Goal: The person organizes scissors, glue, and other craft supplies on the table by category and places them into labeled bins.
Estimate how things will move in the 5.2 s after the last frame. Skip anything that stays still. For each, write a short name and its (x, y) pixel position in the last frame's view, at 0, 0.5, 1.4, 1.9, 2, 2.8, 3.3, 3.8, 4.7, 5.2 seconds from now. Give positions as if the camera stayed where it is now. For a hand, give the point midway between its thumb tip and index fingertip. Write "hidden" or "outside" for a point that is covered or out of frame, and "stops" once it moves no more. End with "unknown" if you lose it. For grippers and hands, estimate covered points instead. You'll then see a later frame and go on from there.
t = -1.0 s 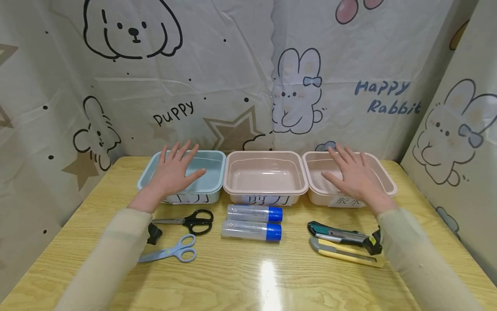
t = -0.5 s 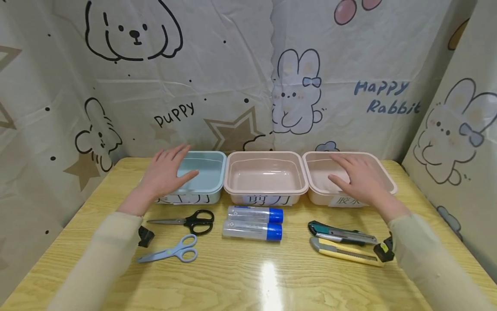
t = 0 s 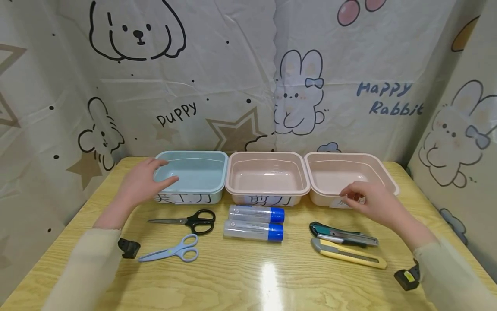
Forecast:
green and black utility knife: (342, 234) (342, 234) (323, 218) (294, 203) (286, 199) (227, 178) (201, 177) (184, 178) hidden hidden
left hand: (175, 170) (160, 176) (157, 182) stops
right hand: (338, 198) (342, 227) (326, 220) (297, 206) (290, 201) (235, 181) (209, 178) (191, 179) (195, 180) (218, 179)

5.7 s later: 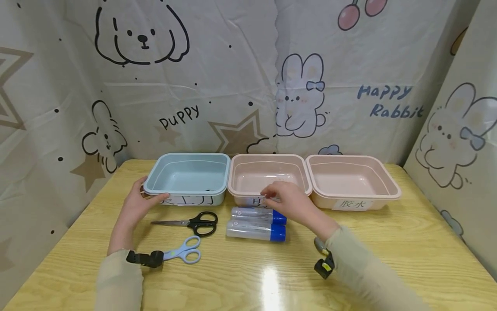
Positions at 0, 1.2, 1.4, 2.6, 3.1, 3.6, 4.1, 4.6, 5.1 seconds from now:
yellow utility knife: (320, 245) (349, 256) (350, 256) (287, 204) (254, 187) (223, 175) (204, 175) (197, 177) (197, 184)
right hand: (261, 197) (343, 259) (345, 260) (291, 207) (263, 191) (232, 180) (210, 178) (202, 179) (203, 179)

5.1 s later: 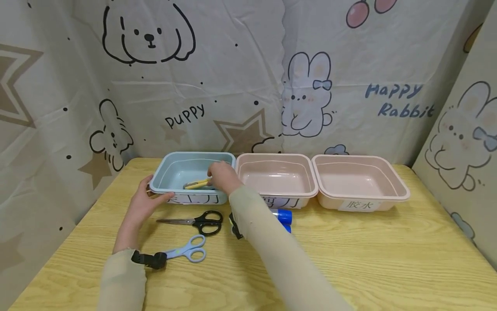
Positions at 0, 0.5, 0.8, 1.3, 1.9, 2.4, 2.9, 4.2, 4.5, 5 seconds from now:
black-handled scissors: (195, 223) (195, 223) (195, 223) (195, 223) (195, 223) (195, 223) (195, 223) (197, 217) (201, 213) (238, 180)
left hand: (164, 182) (164, 182) (164, 182) (164, 182) (163, 182) (157, 187) (169, 208) (183, 213) (188, 210) (224, 180)
right hand: (208, 178) (216, 173) (229, 175) (263, 178) (321, 180) (361, 181) (386, 184) (391, 188) stops

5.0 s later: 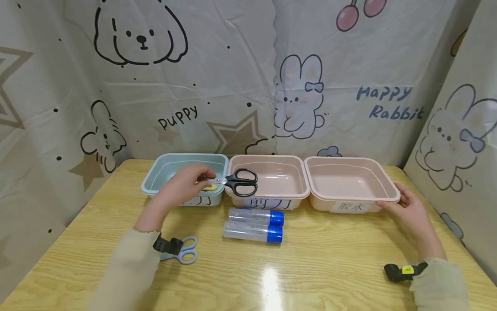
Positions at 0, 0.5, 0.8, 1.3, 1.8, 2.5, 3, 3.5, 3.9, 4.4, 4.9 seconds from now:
black-handled scissors: (229, 181) (263, 178) (268, 176) (272, 181) (272, 187) stops
light blue scissors: (180, 253) (180, 253) (180, 253) (180, 253) (180, 253) (180, 253) (180, 253) (180, 253) (176, 251) (178, 248) (185, 237)
left hand: (215, 181) (248, 176) (256, 176) (259, 179) (259, 174) (230, 179) (203, 203) (177, 240) (158, 258) (163, 248) (178, 235)

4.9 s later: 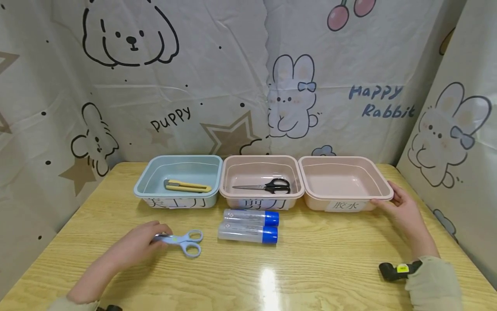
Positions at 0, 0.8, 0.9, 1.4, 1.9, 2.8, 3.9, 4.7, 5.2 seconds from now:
light blue scissors: (177, 240) (224, 190) (233, 185) (258, 178) (263, 185) (262, 191) stops
clear glue bottle with blue cap: (248, 233) (248, 233) (248, 233) (248, 233) (248, 233) (248, 233) (249, 236) (280, 223) (316, 201)
left hand: (172, 238) (218, 191) (225, 186) (249, 179) (253, 183) (251, 193) (243, 235) (271, 220) (302, 201)

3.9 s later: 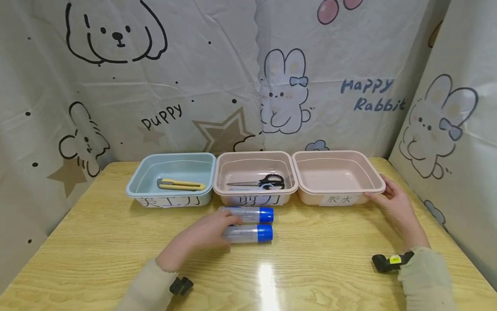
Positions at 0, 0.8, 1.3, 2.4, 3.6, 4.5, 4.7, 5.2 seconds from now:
clear glue bottle with blue cap: (244, 233) (275, 219) (310, 196) (334, 179) (331, 184) (329, 189) stops
left hand: (238, 232) (265, 217) (296, 197) (322, 176) (315, 179) (255, 207) (249, 211) (245, 215)

